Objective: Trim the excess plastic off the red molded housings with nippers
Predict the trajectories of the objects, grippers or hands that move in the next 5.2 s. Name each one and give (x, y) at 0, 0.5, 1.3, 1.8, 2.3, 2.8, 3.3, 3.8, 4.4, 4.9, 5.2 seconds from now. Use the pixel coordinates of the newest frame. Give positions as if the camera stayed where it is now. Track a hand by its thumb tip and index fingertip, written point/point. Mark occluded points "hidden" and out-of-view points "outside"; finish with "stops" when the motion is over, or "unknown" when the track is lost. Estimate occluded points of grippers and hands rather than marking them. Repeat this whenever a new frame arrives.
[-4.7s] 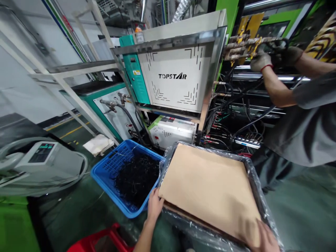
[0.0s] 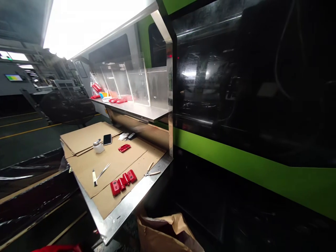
red molded plastic housing: (129, 178) (127, 179) (125, 219) (129, 211) (134, 202) (131, 208) (135, 203) (140, 204) (142, 198) (144, 201) (148, 199)
cream-handled nippers: (151, 171) (151, 171) (151, 175) (162, 188) (160, 189) (160, 192) (162, 194) (165, 198) (170, 190) (168, 192) (168, 188)

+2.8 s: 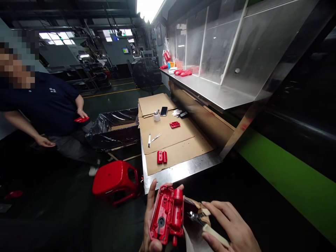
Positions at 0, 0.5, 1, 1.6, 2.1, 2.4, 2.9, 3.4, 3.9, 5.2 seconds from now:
red molded plastic housing: (167, 215) (173, 219) (177, 218) (181, 220) (183, 224) (188, 226) (198, 231) (198, 228) (199, 223) outside
cream-handled nippers: (205, 223) (206, 226) (208, 232) (221, 235) (217, 233) (219, 229) (213, 223) (211, 222) (211, 223) hidden
left hand: (152, 247)/(153, 182) outside/(158, 185) outside/(163, 182) outside/(161, 182) outside/(162, 185) outside/(169, 188) outside/(181, 196) outside/(179, 197) (208, 232)/(186, 198) (164, 142)/(169, 135)
right hand: (204, 235)/(205, 204) (204, 234)/(205, 206) (206, 236)/(211, 223) (218, 243)/(217, 212) (215, 240)/(215, 216) (216, 234)/(217, 209) (210, 224)/(211, 204) (208, 224)/(207, 205) (207, 225)/(206, 213) unknown

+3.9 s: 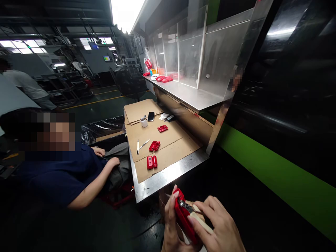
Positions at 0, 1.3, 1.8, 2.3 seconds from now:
red molded plastic housing: (184, 217) (222, 235) (170, 221) (175, 226)
left hand: (193, 225)/(172, 197) (148, 147)/(152, 140) (158, 237)/(170, 198) (151, 208)/(181, 196)

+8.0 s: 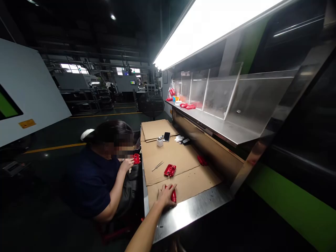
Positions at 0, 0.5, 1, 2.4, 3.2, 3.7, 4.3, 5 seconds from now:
red molded plastic housing: (172, 195) outside outside outside outside outside outside outside
left hand: (175, 208)/(176, 184) outside/(176, 231) outside outside outside outside unknown

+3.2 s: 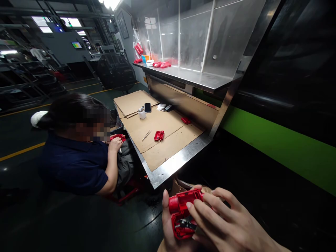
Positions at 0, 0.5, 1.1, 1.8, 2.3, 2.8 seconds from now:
red molded plastic housing: (185, 212) (186, 215) (189, 217) (192, 219) (184, 206) (177, 210)
cream-handled nippers: (192, 226) (192, 230) (191, 229) (193, 230) (220, 221) (242, 214)
right hand: (193, 230)/(188, 208) (195, 232)/(189, 210) (197, 234)/(191, 211) (205, 228)/(195, 214) unknown

